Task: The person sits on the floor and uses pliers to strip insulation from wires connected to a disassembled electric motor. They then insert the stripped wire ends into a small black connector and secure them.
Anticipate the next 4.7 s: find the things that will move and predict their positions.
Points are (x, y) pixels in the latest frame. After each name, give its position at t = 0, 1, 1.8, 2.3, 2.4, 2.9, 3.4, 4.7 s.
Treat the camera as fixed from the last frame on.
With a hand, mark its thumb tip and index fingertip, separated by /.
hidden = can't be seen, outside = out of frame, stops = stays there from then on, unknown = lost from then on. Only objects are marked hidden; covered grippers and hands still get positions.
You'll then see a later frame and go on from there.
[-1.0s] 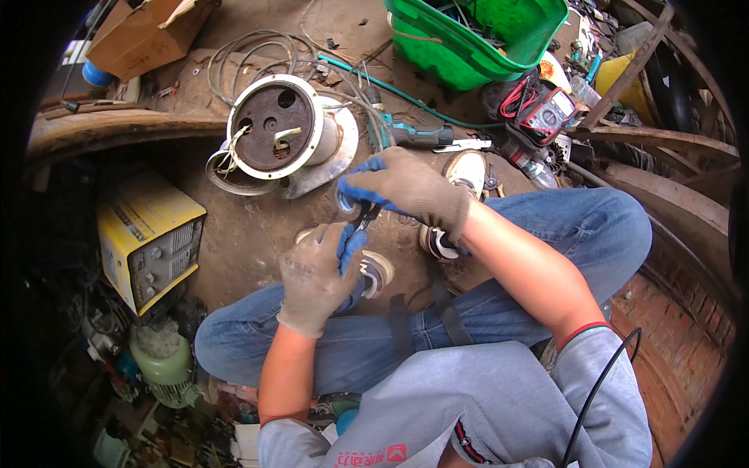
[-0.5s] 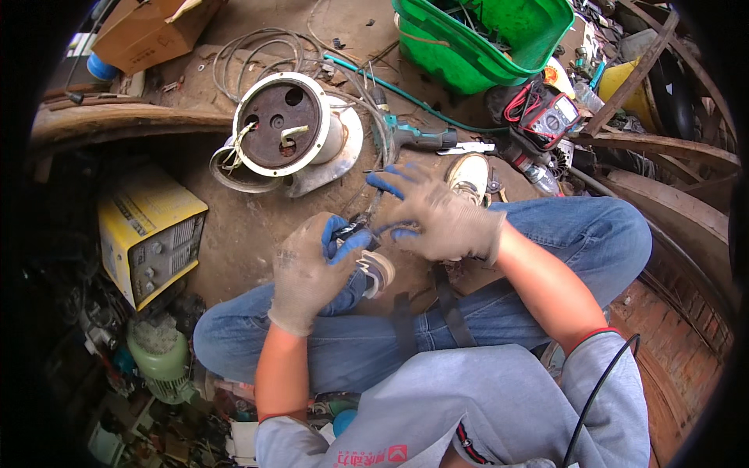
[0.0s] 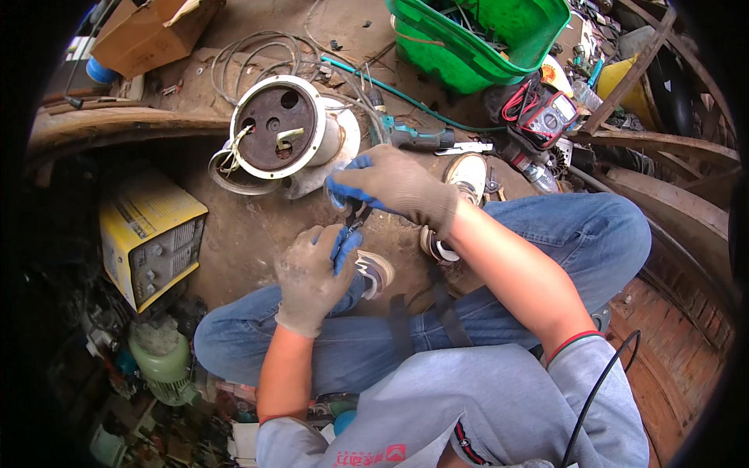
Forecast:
roll of black electrical tape: (339, 198) (337, 217) (349, 233) (355, 209) (356, 196) (331, 211) (345, 229) (343, 245)
grey power cable with taped end: (357, 220) (342, 230) (344, 212) (357, 232) (352, 216) (319, 228) (320, 248) (327, 259)
left hand: (349, 244)/(341, 231) (345, 241)/(326, 234) (330, 246)/(324, 225) (351, 238)/(321, 221) (347, 225)/(310, 215) (329, 236)/(333, 228) (325, 272)/(329, 254) (330, 277)/(321, 257)
right hand: (334, 184)/(349, 199) (326, 208)/(355, 204) (370, 240)/(360, 189) (373, 248)/(372, 231) (366, 235)/(370, 229) (349, 264)/(338, 234) (355, 245)/(325, 210) (349, 261)/(345, 237)

